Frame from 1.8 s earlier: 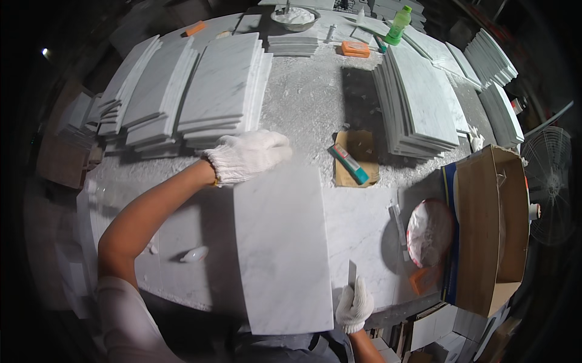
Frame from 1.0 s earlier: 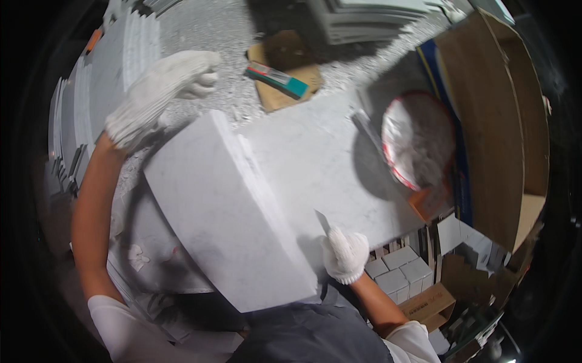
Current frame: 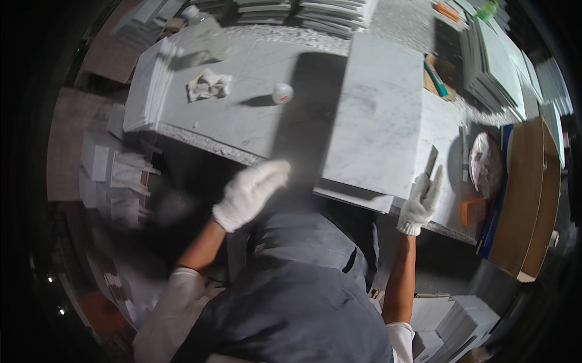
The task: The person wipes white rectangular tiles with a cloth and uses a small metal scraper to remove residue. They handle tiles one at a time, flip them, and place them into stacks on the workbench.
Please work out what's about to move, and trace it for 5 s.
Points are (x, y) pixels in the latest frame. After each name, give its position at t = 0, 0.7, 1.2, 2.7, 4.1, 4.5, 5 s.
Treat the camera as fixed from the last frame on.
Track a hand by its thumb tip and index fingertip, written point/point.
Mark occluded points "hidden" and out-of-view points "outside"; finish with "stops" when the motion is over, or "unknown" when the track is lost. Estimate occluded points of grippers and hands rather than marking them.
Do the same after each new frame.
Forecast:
small metal scraper: (431, 162) (434, 161) (432, 160) (460, 180) hidden hidden hidden
left hand: (283, 179)/(286, 168) (279, 165)/(279, 156) (213, 93)/(208, 80) (231, 97)/(234, 90) (372, 251)/(402, 242) (376, 218)/(398, 220) (366, 218)/(396, 217)
right hand: (423, 177)/(438, 168) (429, 179)/(444, 166) (426, 179)/(443, 165) (448, 204)/(457, 190) (369, 287)/(369, 289) (359, 289)/(359, 289) (334, 310)/(331, 312)

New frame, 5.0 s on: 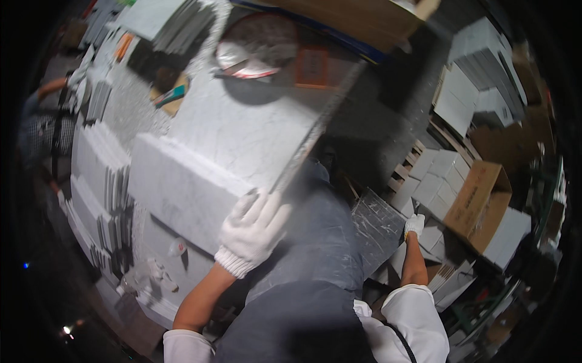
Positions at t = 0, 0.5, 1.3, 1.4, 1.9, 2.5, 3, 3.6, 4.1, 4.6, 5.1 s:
small metal scraper: hidden (414, 233) (423, 250) (424, 252) (431, 268) (426, 260) hidden hidden hidden hidden hidden
small white wiping cloth: hidden (325, 128) (325, 128) (325, 128) (323, 129) (344, 127) (425, 152) (307, 193) (203, 244) (169, 214) (173, 185)
wooden stool with gray seat: (373, 229) (366, 247) (367, 243) (367, 243) (360, 262) (363, 248) (366, 250) (383, 231) (395, 216) hidden hidden
left hand: (282, 233)/(286, 209) (354, 215)/(361, 203) (331, 151)/(330, 142) (327, 148)/(327, 139) (317, 140)/(319, 131) (335, 138)/(338, 129) (413, 173)/(415, 161) (323, 227)/(303, 206) (230, 264)/(206, 251) (192, 232)/(172, 219) (192, 199)/(180, 191)
right hand: (413, 215)/(415, 218) (411, 237)/(408, 238) (417, 253)/(416, 253) (418, 256)/(416, 256) (424, 270)/(419, 272) (419, 261)/(414, 262) (406, 248)/(409, 246) (394, 198)/(393, 195) (396, 188)/(397, 189) (361, 176)/(363, 176) (384, 155)/(383, 150)

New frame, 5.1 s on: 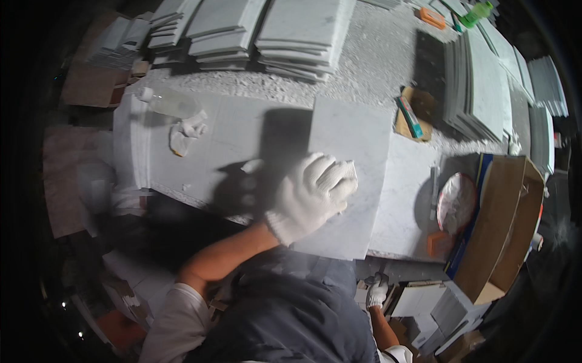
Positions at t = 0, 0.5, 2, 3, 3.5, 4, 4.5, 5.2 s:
small metal scraper: hidden hidden (403, 199) (402, 202) (399, 207) (390, 209) (392, 207) (398, 203)
small white wiping cloth: (350, 171) (362, 139) (329, 171) (314, 180) (331, 167) (326, 201) (340, 187) (336, 179)
left hand: (342, 195)/(349, 184) (356, 153)/(360, 148) (320, 184)/(327, 185) (305, 188)/(317, 188) (320, 175)/(328, 173) (313, 199)/(318, 198) (340, 177)/(344, 178) (330, 187)/(328, 187)
right hand: (375, 279)/(377, 275) (384, 272)/(386, 263) (395, 214)/(396, 206) (393, 216)/(394, 208) (390, 221)/(391, 213) (384, 223)/(384, 216) (385, 221)/(386, 214) (390, 218)/(390, 210)

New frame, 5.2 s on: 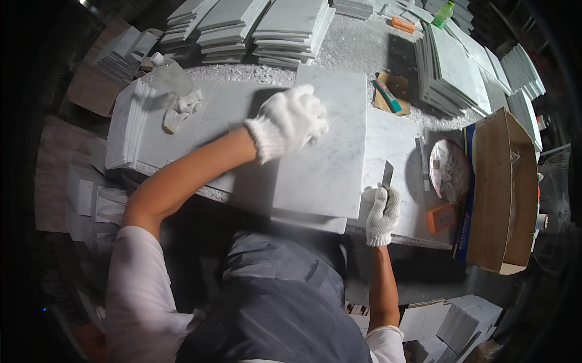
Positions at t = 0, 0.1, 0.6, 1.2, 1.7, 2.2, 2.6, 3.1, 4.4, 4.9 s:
small metal scraper: (387, 174) (387, 173) (384, 171) (387, 174) (397, 177) (395, 177) (393, 179) (405, 183) (354, 186) (369, 182)
white marble tile with gray smudge: (325, 141) (325, 141) (325, 141) (325, 141) (325, 141) (325, 141) (325, 141) (325, 141) (310, 141) (281, 92)
small white wiping cloth: (318, 133) (311, 163) (313, 133) (309, 184) (272, 144) (323, 113) (339, 103) (272, 115) hidden hidden
left hand: (313, 138)/(311, 138) (307, 147)/(306, 147) (306, 143)/(308, 146) (294, 188)/(297, 185) (273, 161)/(271, 144) (322, 112)/(318, 103) (338, 115)/(330, 111) (274, 132)/(273, 117) (285, 155)/(276, 157) (240, 109)/(243, 99)
right hand: (381, 191)/(381, 185) (381, 191)/(380, 186) (379, 189)/(379, 183) (381, 190)/(380, 184) (388, 191)/(386, 187) (387, 191)/(385, 188) (384, 192)/(385, 189) (394, 194)/(388, 189) (343, 201)/(348, 185) (355, 194)/(357, 177)

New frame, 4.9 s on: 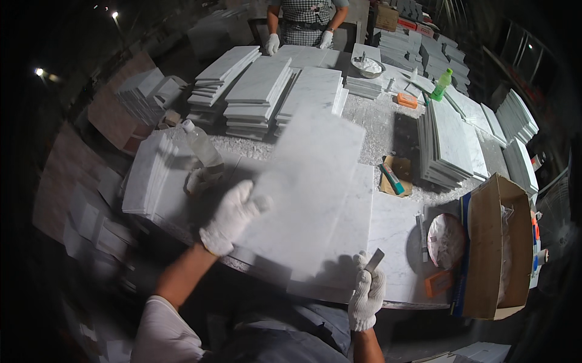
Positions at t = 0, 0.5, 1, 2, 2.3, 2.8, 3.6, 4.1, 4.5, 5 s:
small metal scraper: (374, 261) (327, 243) (320, 252) (318, 253) (352, 188) (381, 120) (384, 101) (383, 99) (385, 103) (384, 97)
white marble tile with gray smudge: (305, 186) (278, 108) (294, 109) (353, 133) (354, 132) (355, 129) (360, 107) stops
left hand: (271, 199)/(270, 187) (255, 112)/(253, 114) (272, 109)/(274, 111) (337, 131)/(337, 136) (334, 131)/(335, 134) (342, 127)/(325, 134) (343, 133)/(346, 137) (348, 138)/(351, 142) (349, 141)/(351, 146) (349, 136)/(348, 146)
right hand: (362, 272)/(363, 257) (331, 257)/(333, 247) (323, 260)/(326, 250) (326, 262)/(325, 251) (359, 241)/(358, 231) (368, 133)/(368, 133) (381, 112)/(376, 111) (377, 110)/(371, 110) (380, 113)/(375, 113) (380, 108)/(376, 107)

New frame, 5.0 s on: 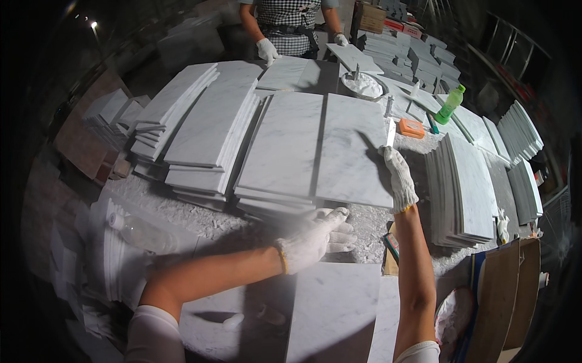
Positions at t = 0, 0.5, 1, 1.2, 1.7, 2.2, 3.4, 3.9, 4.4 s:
small metal scraper: (391, 136) (391, 140) (391, 140) (391, 139) (391, 139) (414, 143) (303, 313) (392, 309) (403, 350)
white marble tile with gray smudge: (355, 149) (357, 152) (356, 151) (356, 150) (356, 151) (372, 157) (171, 95) (155, 117) (155, 117)
left hand: (345, 211)/(342, 217) (346, 211)/(345, 218) (346, 212)/(344, 220) (347, 212)/(345, 219) (354, 213)/(354, 218) (343, 181)/(340, 188) (187, 116)/(180, 122) (147, 84)/(139, 73) outside
right hand: (385, 153)/(378, 150) (387, 157)/(380, 154) (387, 156)/(380, 153) (388, 155)/(380, 152) (386, 155)/(379, 153) (407, 160)/(399, 156) (316, 333)/(315, 325) (371, 325)/(368, 314) (393, 359)/(391, 350)

